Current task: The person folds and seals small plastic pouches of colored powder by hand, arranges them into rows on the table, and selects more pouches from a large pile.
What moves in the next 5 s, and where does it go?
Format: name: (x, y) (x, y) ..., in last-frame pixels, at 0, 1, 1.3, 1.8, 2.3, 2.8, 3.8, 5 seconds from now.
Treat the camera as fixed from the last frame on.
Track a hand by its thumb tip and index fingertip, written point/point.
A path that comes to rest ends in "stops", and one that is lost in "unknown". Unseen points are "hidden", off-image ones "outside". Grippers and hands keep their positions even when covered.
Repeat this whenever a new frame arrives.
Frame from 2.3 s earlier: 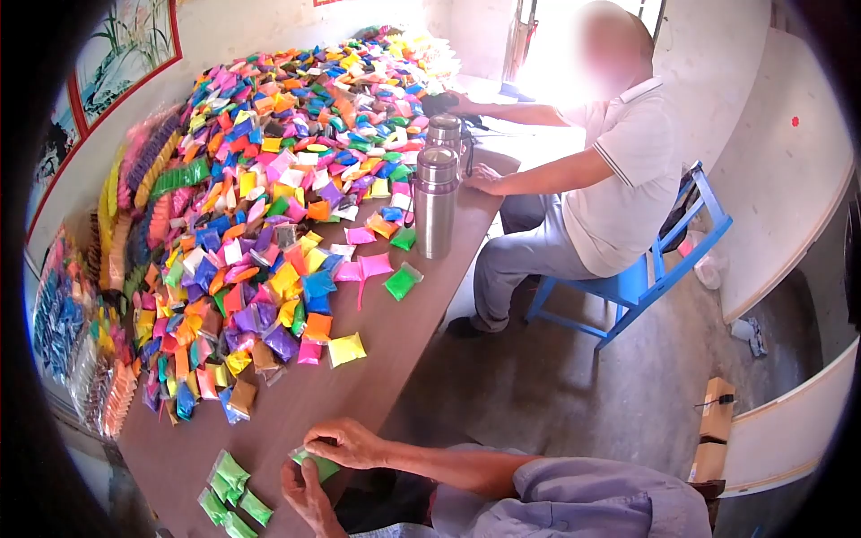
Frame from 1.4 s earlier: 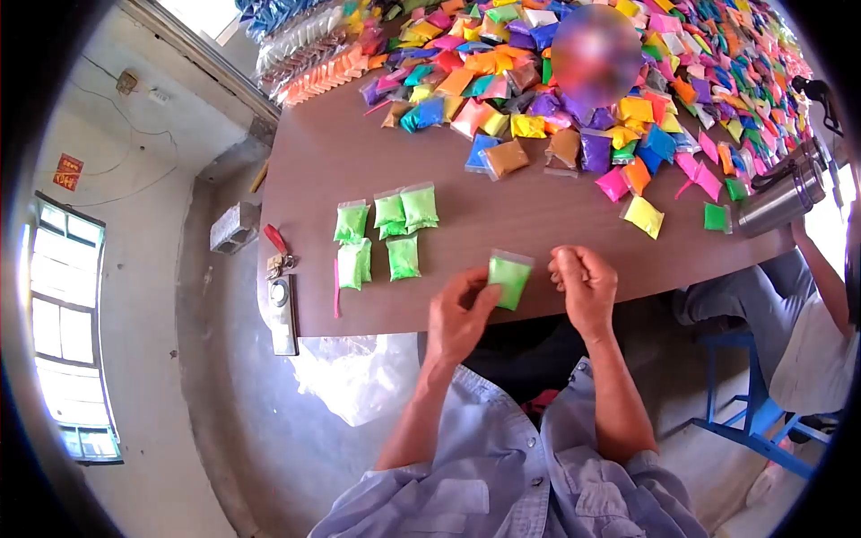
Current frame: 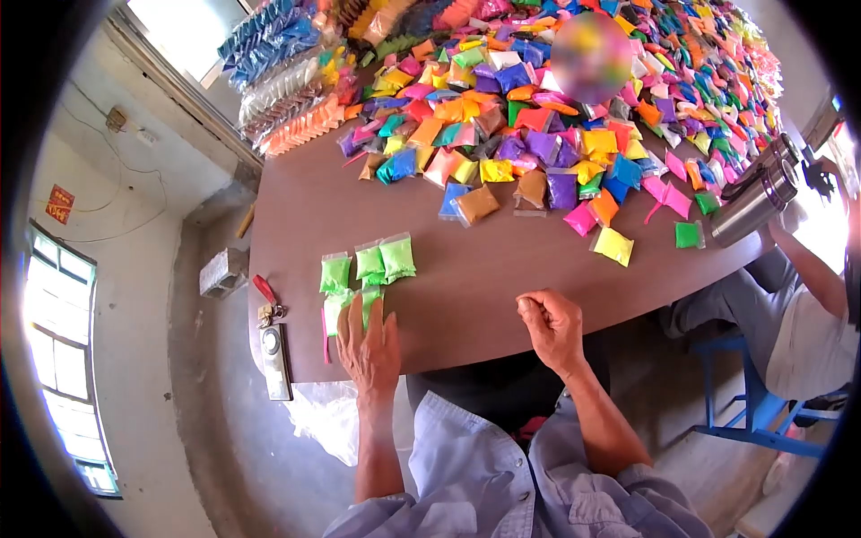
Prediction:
light green pouch: (468, 58) (468, 58) (468, 58) (468, 58) (470, 57) (523, 78) (518, 297) (516, 286)
left hand: (389, 320)/(378, 303) (394, 274)/(391, 260) (409, 220)/(411, 205) (454, 107)/(452, 97) (470, 65)/(469, 47) (526, 89)/(516, 88) (510, 296)/(511, 297) (510, 307)/(509, 301)

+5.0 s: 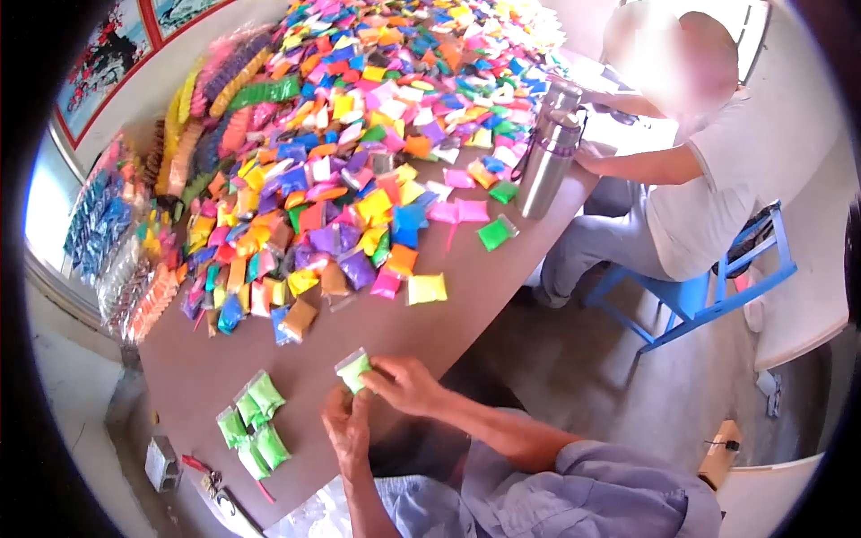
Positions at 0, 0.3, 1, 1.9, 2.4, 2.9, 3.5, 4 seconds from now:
light green pouch: (355, 371) (357, 376) (367, 389) (365, 389) (361, 383) (363, 381) (367, 384) (369, 391)

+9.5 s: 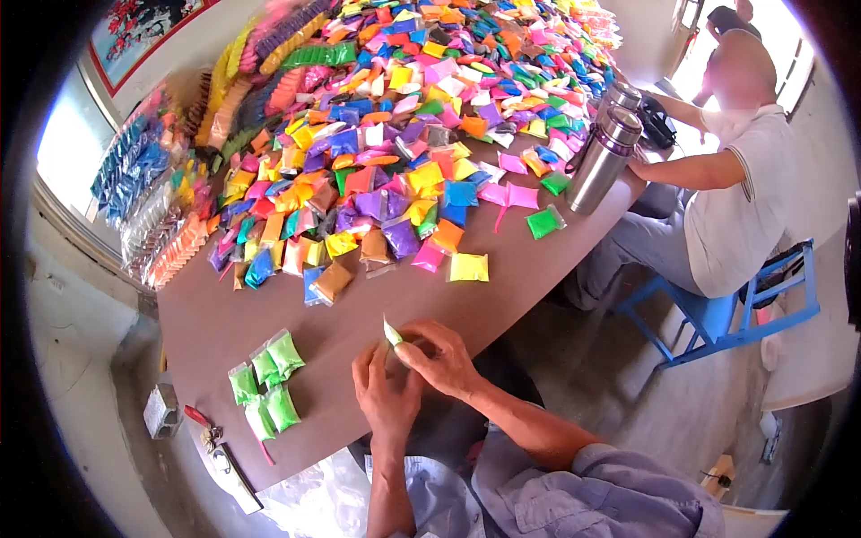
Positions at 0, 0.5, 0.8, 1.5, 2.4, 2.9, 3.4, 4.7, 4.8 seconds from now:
light green pouch: (394, 338) (391, 352) (391, 360) (393, 368) (394, 366) (392, 363) (386, 360) (347, 385) (340, 390)
left hand: (401, 363)/(384, 345) (392, 368)/(385, 359) (385, 364)/(383, 356) (384, 362)/(386, 363) (392, 366)/(392, 362) (391, 366)/(390, 359) (386, 367)/(385, 358) (328, 424)/(321, 421) (310, 435)/(303, 433)
right hand: (402, 347)/(401, 333) (402, 348)/(397, 339) (399, 355)/(393, 341) (398, 357)/(396, 350) (400, 354)/(396, 346) (400, 354)/(397, 345) (398, 355)/(397, 347) (343, 369)/(346, 361) (336, 375)/(338, 366)

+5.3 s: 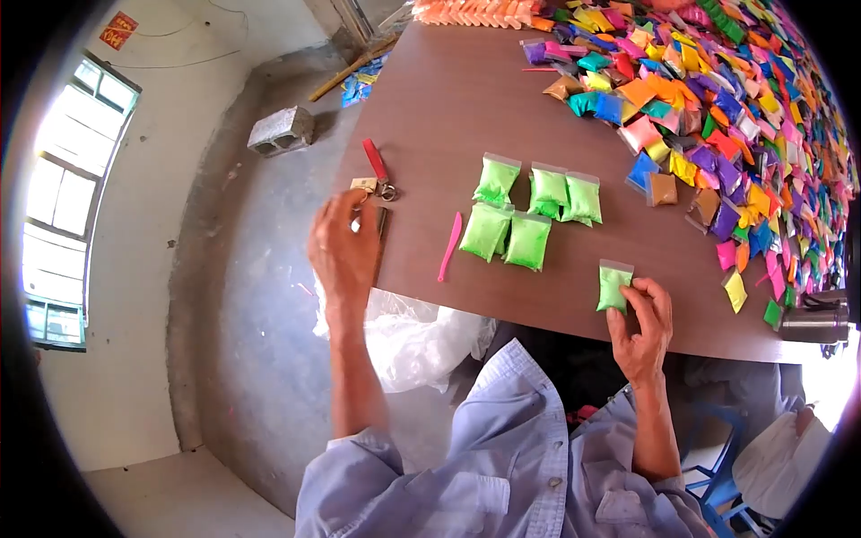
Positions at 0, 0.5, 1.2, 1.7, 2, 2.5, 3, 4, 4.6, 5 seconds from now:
light green pouch: (613, 286) (605, 288) (646, 306) (640, 302) (638, 303) (640, 308) (639, 305) (644, 308) stops
pink plastic stick tool: (449, 247) (449, 247) (497, 274) (646, 304) (656, 305) (671, 308) (661, 291) (673, 309) (671, 284) (654, 296)
left hand: (367, 202)/(360, 195) (450, 254)/(445, 253) (503, 296)/(498, 300) (646, 312)/(651, 305) (652, 307)/(654, 303) (670, 303)/(668, 302) (662, 295)/(658, 295) (671, 309)/(665, 308) (669, 288)/(665, 286) (650, 302)/(648, 300)
right hand: (616, 309)/(628, 291) (613, 314)/(626, 295) (669, 340)/(681, 326) stops

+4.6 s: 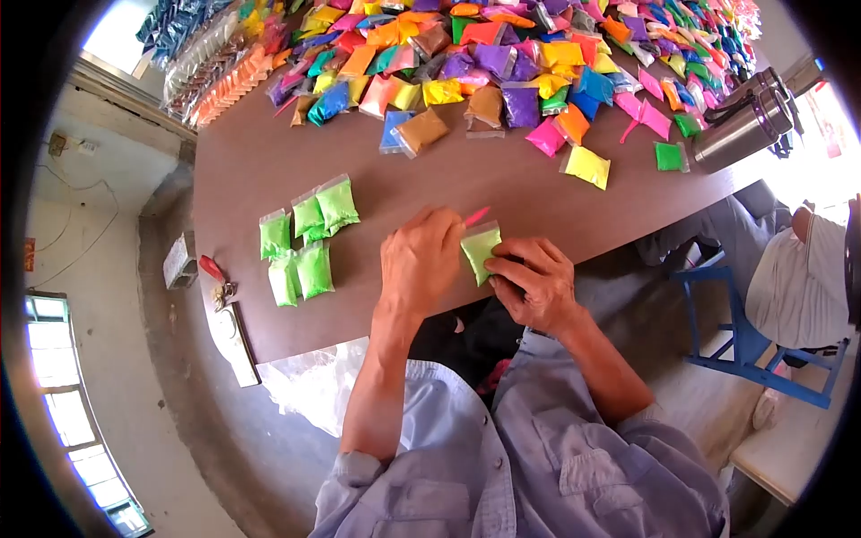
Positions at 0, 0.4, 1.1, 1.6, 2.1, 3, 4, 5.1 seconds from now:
light green pouch: (482, 252) (483, 251) (477, 252) (473, 251) (470, 248) (344, 262) stops
pink plastic stick tool: (472, 219) (457, 243) (434, 262) (438, 264) (383, 287) (267, 304) stops
left hand: (458, 229)/(454, 230) (445, 257)/(441, 256) (434, 279)/(431, 284) (434, 284)/(431, 285) (377, 304)/(374, 303) (271, 315)/(275, 314) stops
right hand: (502, 276)/(495, 264) (497, 274)/(492, 259) (493, 268)/(488, 250) (486, 259)/(484, 247) (472, 270)/(477, 249) (353, 280)/(345, 264) (458, 149)/(457, 134) (346, 85)/(332, 54)

